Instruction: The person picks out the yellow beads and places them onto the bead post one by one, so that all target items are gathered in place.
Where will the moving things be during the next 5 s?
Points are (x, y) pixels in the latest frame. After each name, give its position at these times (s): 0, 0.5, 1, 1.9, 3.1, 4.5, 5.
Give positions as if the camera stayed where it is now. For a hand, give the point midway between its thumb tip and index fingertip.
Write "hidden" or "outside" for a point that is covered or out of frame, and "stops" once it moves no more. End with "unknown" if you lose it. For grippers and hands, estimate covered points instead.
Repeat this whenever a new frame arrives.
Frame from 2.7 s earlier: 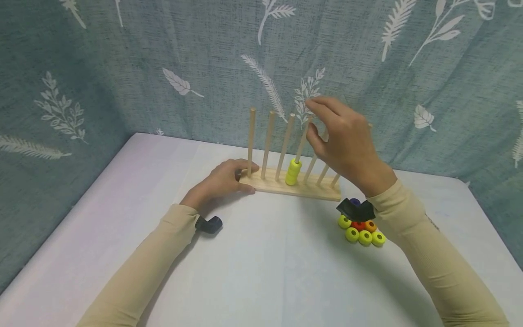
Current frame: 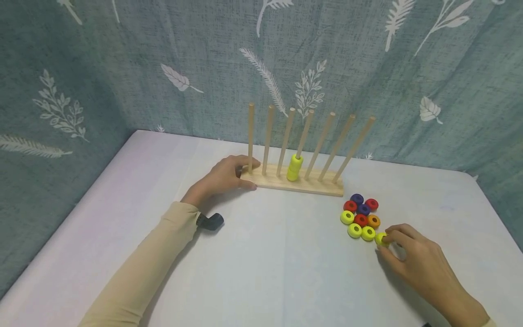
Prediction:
yellow bead: (381, 239) (383, 246) (388, 242) (380, 226) (355, 211) (335, 163) (326, 141)
right hand: (372, 248) (371, 249) (373, 245) (367, 230) (342, 213) (326, 166) (318, 143)

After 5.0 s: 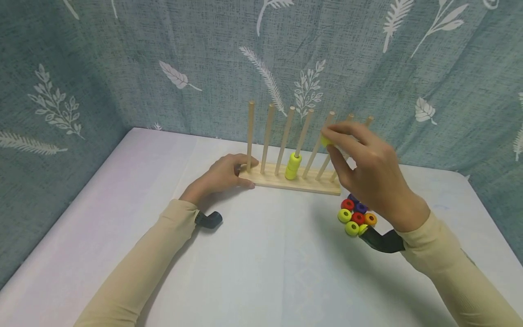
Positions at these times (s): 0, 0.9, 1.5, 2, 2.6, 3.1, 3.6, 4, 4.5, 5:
yellow bead: (326, 140) (311, 110) (306, 113) (297, 152) stops
right hand: (318, 141) (302, 109) (299, 111) (307, 112) (335, 165) (350, 206) (353, 230) (354, 232) stops

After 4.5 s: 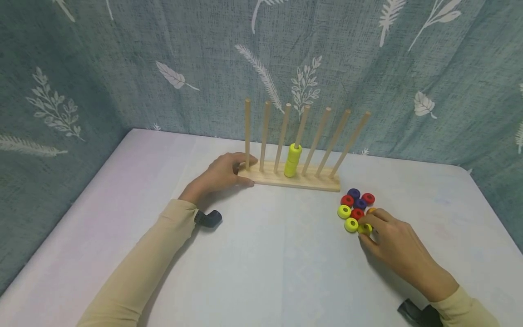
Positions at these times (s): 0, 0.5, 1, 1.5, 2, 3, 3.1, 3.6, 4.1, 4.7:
yellow bead: (365, 228) (365, 228) (368, 222) (372, 212) (364, 201) (332, 161) (332, 157) (330, 136) (322, 119) (314, 106)
right hand: (353, 230) (353, 231) (355, 226) (359, 217) (352, 205) (323, 166) (322, 161) (320, 139) (310, 121) (302, 106)

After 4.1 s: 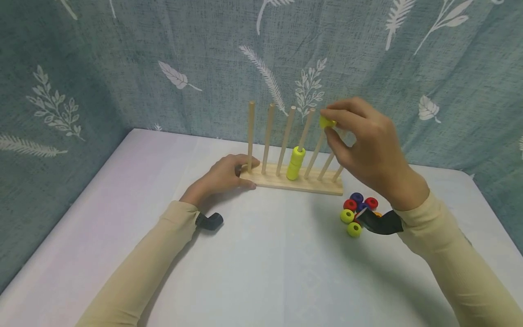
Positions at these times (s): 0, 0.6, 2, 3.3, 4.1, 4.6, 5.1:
yellow bead: (327, 122) (318, 108) (301, 146) stops
yellow bead: (354, 230) (354, 230) (354, 230) (353, 229) (355, 232) (360, 228) (360, 218)
right hand: (317, 124) (308, 108) (316, 153) (344, 228) (342, 232) (347, 229) (348, 220)

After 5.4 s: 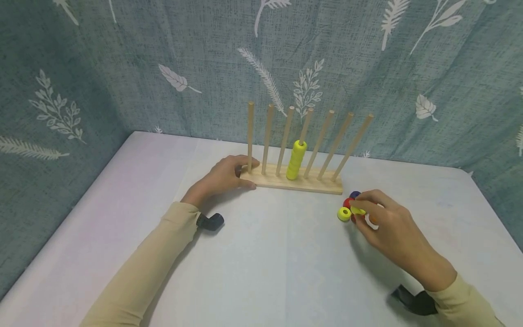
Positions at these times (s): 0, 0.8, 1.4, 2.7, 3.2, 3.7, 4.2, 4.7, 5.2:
yellow bead: (358, 210) (351, 198) (340, 180) (322, 130) (317, 109) (312, 107) (302, 139) stops
right hand: (342, 212) (339, 201) (331, 183) (311, 129) (307, 110) (300, 108) (300, 110) (328, 151) (334, 204)

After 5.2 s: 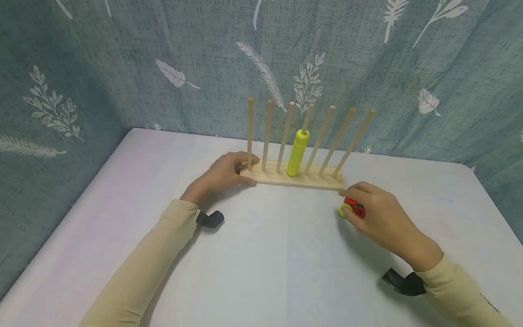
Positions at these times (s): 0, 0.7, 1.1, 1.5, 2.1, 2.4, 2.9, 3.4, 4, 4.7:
yellow bead: (344, 210) (343, 213) (342, 219) (344, 220) (346, 214) (346, 206) (345, 189) (338, 169) (329, 151) (315, 113)
right hand: (335, 202) (332, 214) (331, 221) (332, 221) (333, 213) (334, 204) (333, 188) (327, 168) (319, 151) (305, 112)

